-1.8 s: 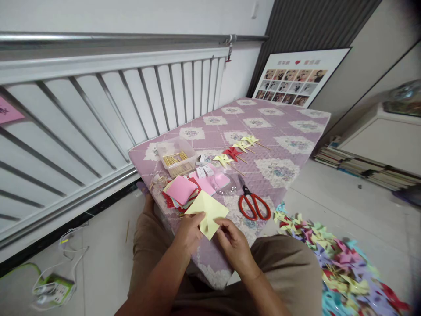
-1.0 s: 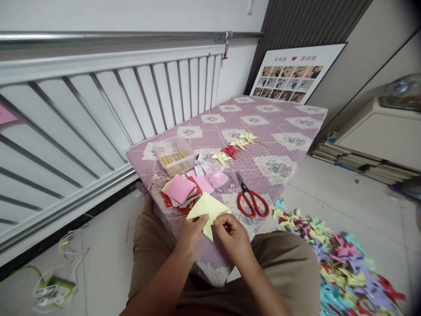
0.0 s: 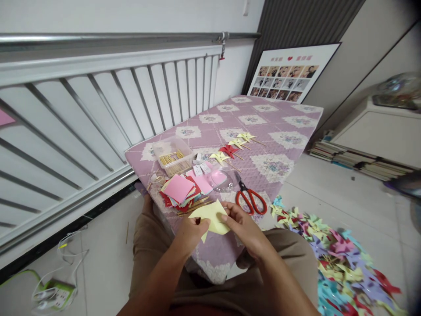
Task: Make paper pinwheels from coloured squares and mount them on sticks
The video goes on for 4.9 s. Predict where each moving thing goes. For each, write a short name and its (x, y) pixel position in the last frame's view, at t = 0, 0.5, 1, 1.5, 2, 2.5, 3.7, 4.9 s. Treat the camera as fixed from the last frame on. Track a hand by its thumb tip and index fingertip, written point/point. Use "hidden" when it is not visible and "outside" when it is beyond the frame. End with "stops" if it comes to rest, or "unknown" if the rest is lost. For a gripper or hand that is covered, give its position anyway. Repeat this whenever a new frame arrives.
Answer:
yellow paper pinwheel: (211, 217) (215, 223) (218, 213) (214, 215) (213, 215) (202, 211) (204, 213) (204, 214)
left hand: (210, 221)/(212, 222) (208, 225)/(209, 225) (204, 211)/(204, 207) (213, 215)/(212, 210) (211, 215)/(209, 210) (201, 208)/(199, 203) (205, 214)/(205, 211) (203, 214)/(204, 214)
right hand: (221, 214)/(218, 206) (212, 227)/(208, 222) (216, 215)/(213, 211) (211, 216)/(208, 212) (210, 218)/(208, 212) (215, 229)/(212, 218) (213, 219)/(215, 228) (220, 218)/(220, 219)

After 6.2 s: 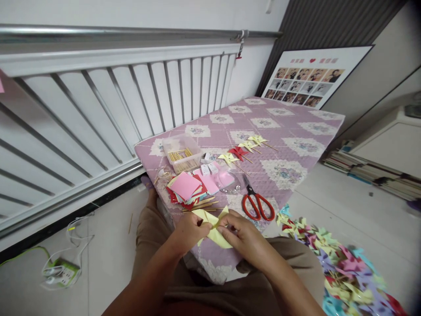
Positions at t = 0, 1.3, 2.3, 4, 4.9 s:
yellow paper pinwheel: (214, 225) (213, 223) (214, 213) stops
left hand: (211, 226)/(211, 228) (213, 223)/(214, 223) (211, 214)/(212, 214) stops
right hand: (220, 227)/(220, 233) (216, 223)/(220, 196) (238, 194)/(239, 186) (223, 182)/(221, 182) (230, 175)/(228, 176)

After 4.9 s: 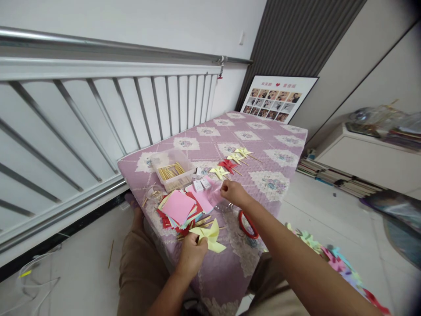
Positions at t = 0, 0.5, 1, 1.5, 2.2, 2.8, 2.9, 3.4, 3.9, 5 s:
small metal pin: (221, 190) hidden hidden hidden hidden hidden hidden (210, 238) (210, 236) hidden
right hand: (224, 192)/(222, 193) (232, 232)/(232, 236) (239, 239)/(236, 241) (232, 233)/(227, 233) (229, 237)/(227, 240) (229, 236)/(228, 242) (227, 237)/(226, 242) (210, 238)/(209, 241) (211, 238)/(209, 241) (210, 238)/(206, 234)

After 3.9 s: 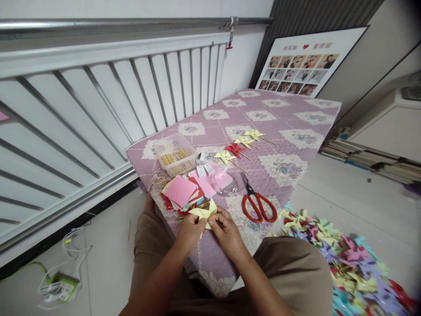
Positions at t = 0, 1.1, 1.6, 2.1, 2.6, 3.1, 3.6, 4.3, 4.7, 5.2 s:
yellow paper pinwheel: (206, 213) (208, 216) (209, 219) (209, 219) (209, 220) (210, 220) (210, 220) (209, 219) (210, 219) (208, 223)
right hand: (210, 220)/(209, 223) (209, 220)/(206, 217) (208, 221)/(206, 219) (208, 221)/(206, 221) (208, 221)/(206, 222) (209, 222)/(206, 222) (208, 223)/(206, 223) (209, 220)/(206, 219) (208, 221)/(205, 220) (225, 208)/(224, 209)

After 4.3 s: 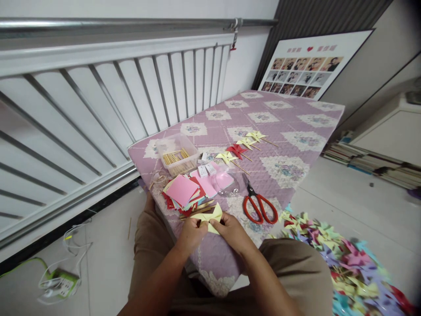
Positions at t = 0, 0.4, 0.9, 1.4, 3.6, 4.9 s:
yellow paper pinwheel: (210, 219) (210, 219) (208, 223) (194, 215) (202, 213) (211, 227)
left hand: (208, 222)/(210, 226) (210, 221)/(213, 222) (206, 223)/(211, 218) (195, 217)/(195, 209) (202, 211)/(201, 207) (211, 222)/(209, 223)
right hand: (210, 220)/(206, 219) (209, 220)/(206, 220) (226, 208)/(225, 209) (225, 207)/(225, 208) (250, 229)/(248, 236) (221, 223)/(217, 238)

